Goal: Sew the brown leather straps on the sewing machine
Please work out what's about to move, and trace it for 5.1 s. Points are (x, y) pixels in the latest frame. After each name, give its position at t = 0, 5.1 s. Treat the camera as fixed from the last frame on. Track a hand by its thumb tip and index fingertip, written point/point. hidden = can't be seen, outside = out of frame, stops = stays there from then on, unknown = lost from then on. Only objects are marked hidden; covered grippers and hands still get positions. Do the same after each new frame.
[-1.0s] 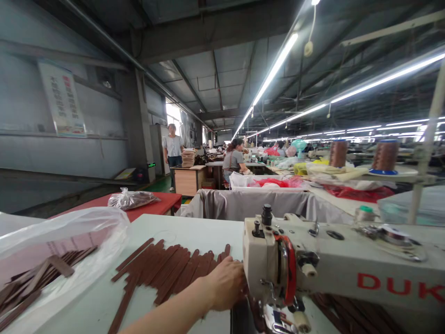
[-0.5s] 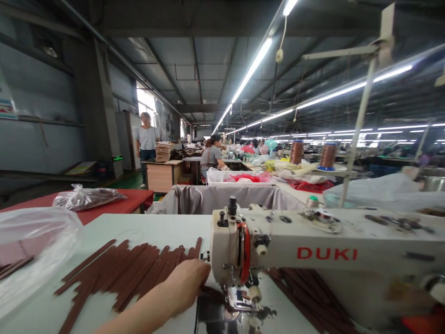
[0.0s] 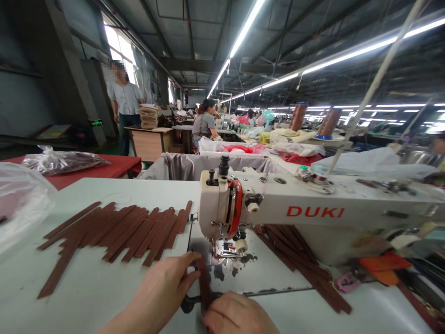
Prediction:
brown leather strap: (204, 283) (181, 231)
right hand: (214, 324)/(206, 324) (224, 311)/(213, 301)

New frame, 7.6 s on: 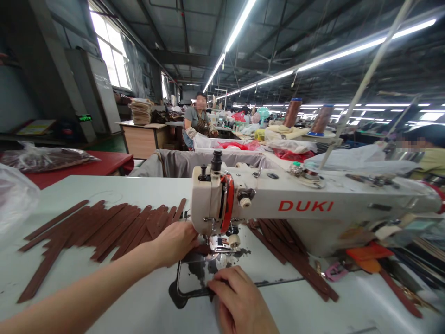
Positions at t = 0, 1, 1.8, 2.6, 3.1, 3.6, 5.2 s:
brown leather strap: (200, 250) (208, 282) (209, 264) (202, 246) (176, 217) (165, 225) (165, 225)
brown leather strap: hidden hidden hidden (284, 254) hidden hidden (203, 246)
left hand: (199, 242)/(197, 237) (209, 302)/(212, 270) (207, 275)/(211, 255) (201, 276)/(213, 257) (200, 236)/(208, 235) (170, 262)/(187, 243) (193, 276)/(214, 257)
right hand: (223, 304)/(205, 289) (211, 310)/(205, 295) (242, 288)/(234, 268) (286, 253)/(281, 252) unknown

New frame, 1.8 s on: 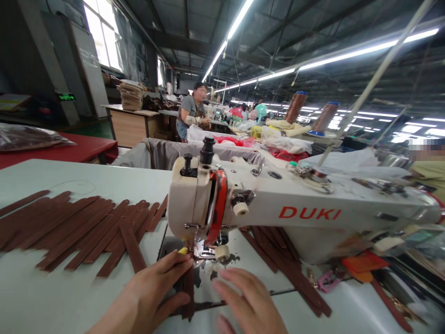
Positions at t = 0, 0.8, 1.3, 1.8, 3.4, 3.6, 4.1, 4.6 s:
brown leather strap: (188, 281) (182, 255) (154, 218) (135, 229) stops
brown leather strap: hidden (275, 262) hidden hidden (182, 253) (192, 249) (188, 266) (184, 284)
left hand: (187, 288)/(195, 264) (180, 288)/(197, 265) (183, 240)/(193, 239) (142, 273)/(166, 249) (169, 293)/(197, 268) (168, 278)/(187, 263) unknown
right hand: (227, 306)/(220, 281) (280, 263)/(273, 260) unknown

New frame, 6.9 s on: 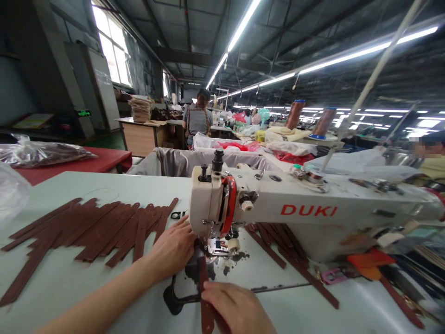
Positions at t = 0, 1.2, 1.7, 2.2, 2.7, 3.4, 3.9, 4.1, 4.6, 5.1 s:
brown leather strap: (182, 227) (175, 221) stops
brown leather strap: hidden (203, 268) (204, 254) (205, 262) (205, 269) (201, 274) (203, 259) (203, 249) (203, 243) (175, 214)
left hand: (186, 239)/(195, 243) (185, 282)/(211, 265) (185, 272)/(206, 261) unknown

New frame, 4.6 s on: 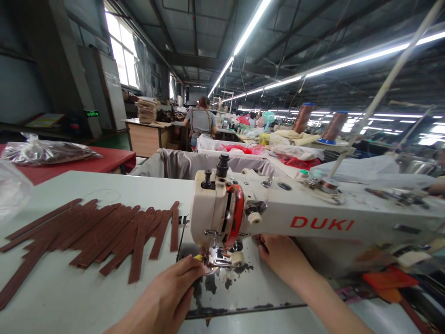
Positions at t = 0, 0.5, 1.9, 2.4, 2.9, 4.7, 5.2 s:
brown leather strap: (204, 252) (175, 220) stops
brown leather strap: (260, 241) hidden (204, 259) (202, 272) (200, 285) (203, 255) (186, 233)
brown leather strap: (323, 300) (323, 300) (323, 300) (323, 300) (323, 300) (308, 279) outside
left hand: (183, 281)/(205, 267) (167, 248)/(193, 240) (192, 292)/(214, 276) unknown

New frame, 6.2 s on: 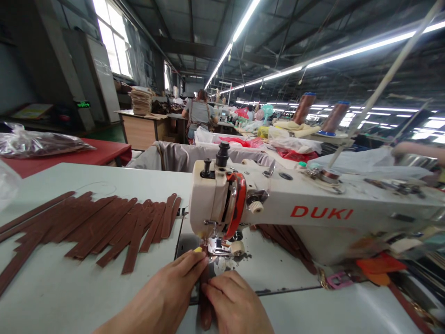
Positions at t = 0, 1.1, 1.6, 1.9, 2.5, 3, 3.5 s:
brown leather strap: (205, 289) (205, 255) (204, 249) (195, 255) (205, 277) (203, 271) (204, 258)
left hand: (185, 290)/(215, 264) (187, 283)/(213, 266) (198, 227)/(201, 234) (182, 260)/(193, 248) (189, 293)/(214, 274) (192, 278)/(213, 262) (193, 276)/(213, 261)
right hand: (204, 296)/(200, 294) (233, 305)/(214, 294) unknown

